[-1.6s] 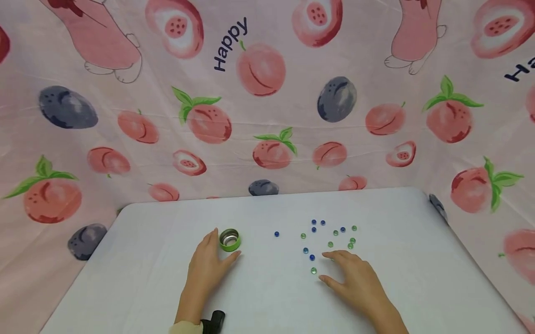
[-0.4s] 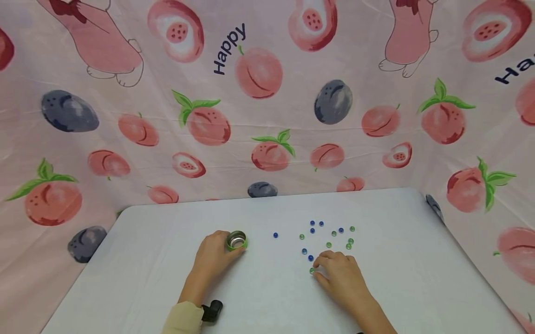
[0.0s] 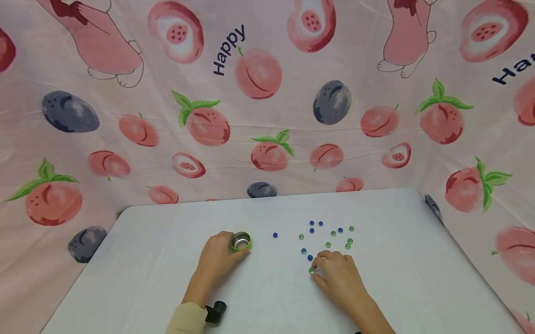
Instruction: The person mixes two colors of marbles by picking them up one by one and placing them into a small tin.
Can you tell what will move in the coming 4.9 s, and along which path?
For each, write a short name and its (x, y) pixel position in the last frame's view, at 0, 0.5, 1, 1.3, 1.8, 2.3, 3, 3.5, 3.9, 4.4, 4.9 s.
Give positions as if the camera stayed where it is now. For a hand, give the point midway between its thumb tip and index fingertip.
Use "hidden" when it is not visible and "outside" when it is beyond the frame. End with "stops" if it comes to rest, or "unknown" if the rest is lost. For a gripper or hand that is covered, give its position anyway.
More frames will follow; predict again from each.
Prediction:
green glass marble: (311, 271) (311, 271) (312, 272) (312, 273) (310, 267) (298, 256) (278, 246) (269, 244) (262, 242) (257, 240) (253, 241)
right hand: (303, 272) (301, 272) (301, 275) (301, 275) (302, 266) (289, 256) (269, 247) (260, 244) (252, 242) (247, 241) (244, 240)

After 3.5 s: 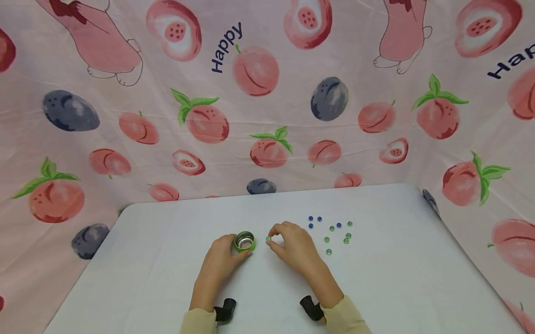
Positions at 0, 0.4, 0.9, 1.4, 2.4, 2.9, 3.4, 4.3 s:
green glass marble: (268, 239) (261, 238) (256, 236) (252, 236) (252, 238) hidden hidden hidden
right hand: (259, 239) (251, 238) (247, 237) (243, 236) (242, 239) (246, 236) (258, 231) (265, 229)

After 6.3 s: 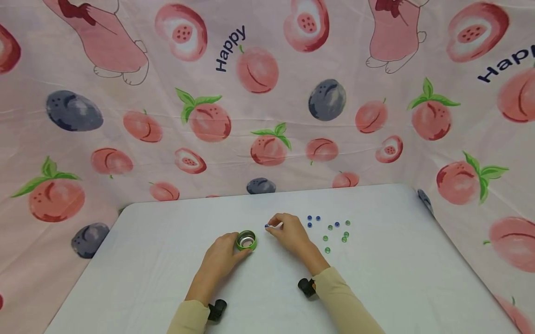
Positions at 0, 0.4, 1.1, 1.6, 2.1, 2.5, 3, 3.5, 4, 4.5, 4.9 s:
blue glass marble: (267, 225) (259, 226) (252, 233) (251, 235) (246, 243) stops
right hand: (258, 227) (251, 227) (244, 233) (243, 235) (243, 235) (243, 235) (250, 233) (263, 231) (283, 232) (295, 232) (307, 234)

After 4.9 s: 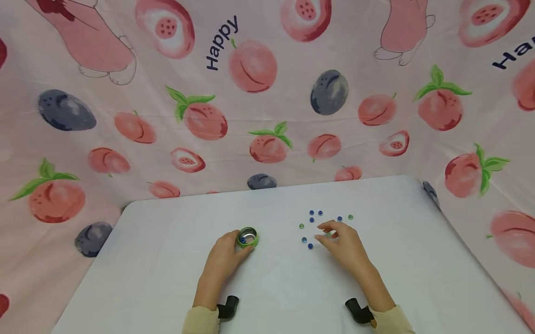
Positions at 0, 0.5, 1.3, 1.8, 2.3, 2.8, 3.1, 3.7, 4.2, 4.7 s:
green glass marble: (329, 246) (329, 246) (329, 246) (329, 245) (329, 246) (329, 244) (326, 240) (314, 236) (297, 232) (283, 233)
right hand: (307, 233) (316, 239) (317, 245) (317, 246) (319, 247) (318, 245) (315, 242) (303, 238) (287, 235) (272, 234)

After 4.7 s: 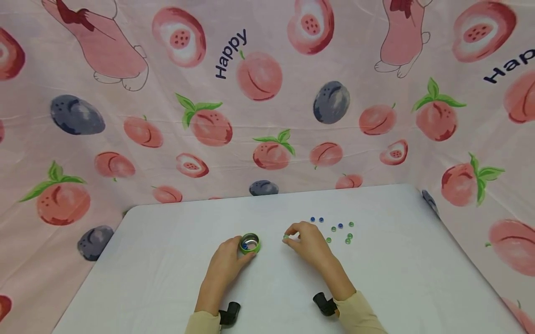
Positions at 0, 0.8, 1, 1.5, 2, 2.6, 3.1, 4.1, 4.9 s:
green glass marble: (285, 238) (271, 235) (267, 235) (258, 237) (258, 239) hidden hidden hidden hidden
right hand: (275, 238) (260, 235) (256, 235) (248, 237) (247, 239) (250, 240) (258, 241) (300, 243) (309, 253)

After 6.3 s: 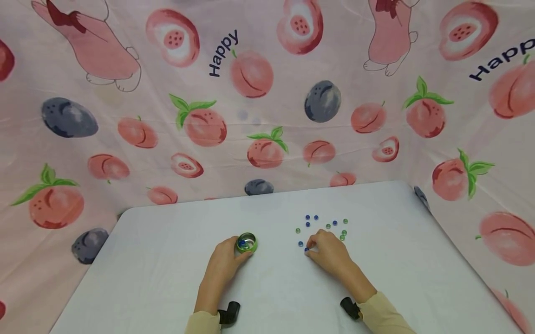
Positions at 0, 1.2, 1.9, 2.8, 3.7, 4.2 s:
blue glass marble: (307, 250) (304, 245) (293, 241) (276, 239) (261, 238) (256, 239)
right hand: (296, 251) (294, 247) (283, 244) (267, 240) (251, 238) (246, 238)

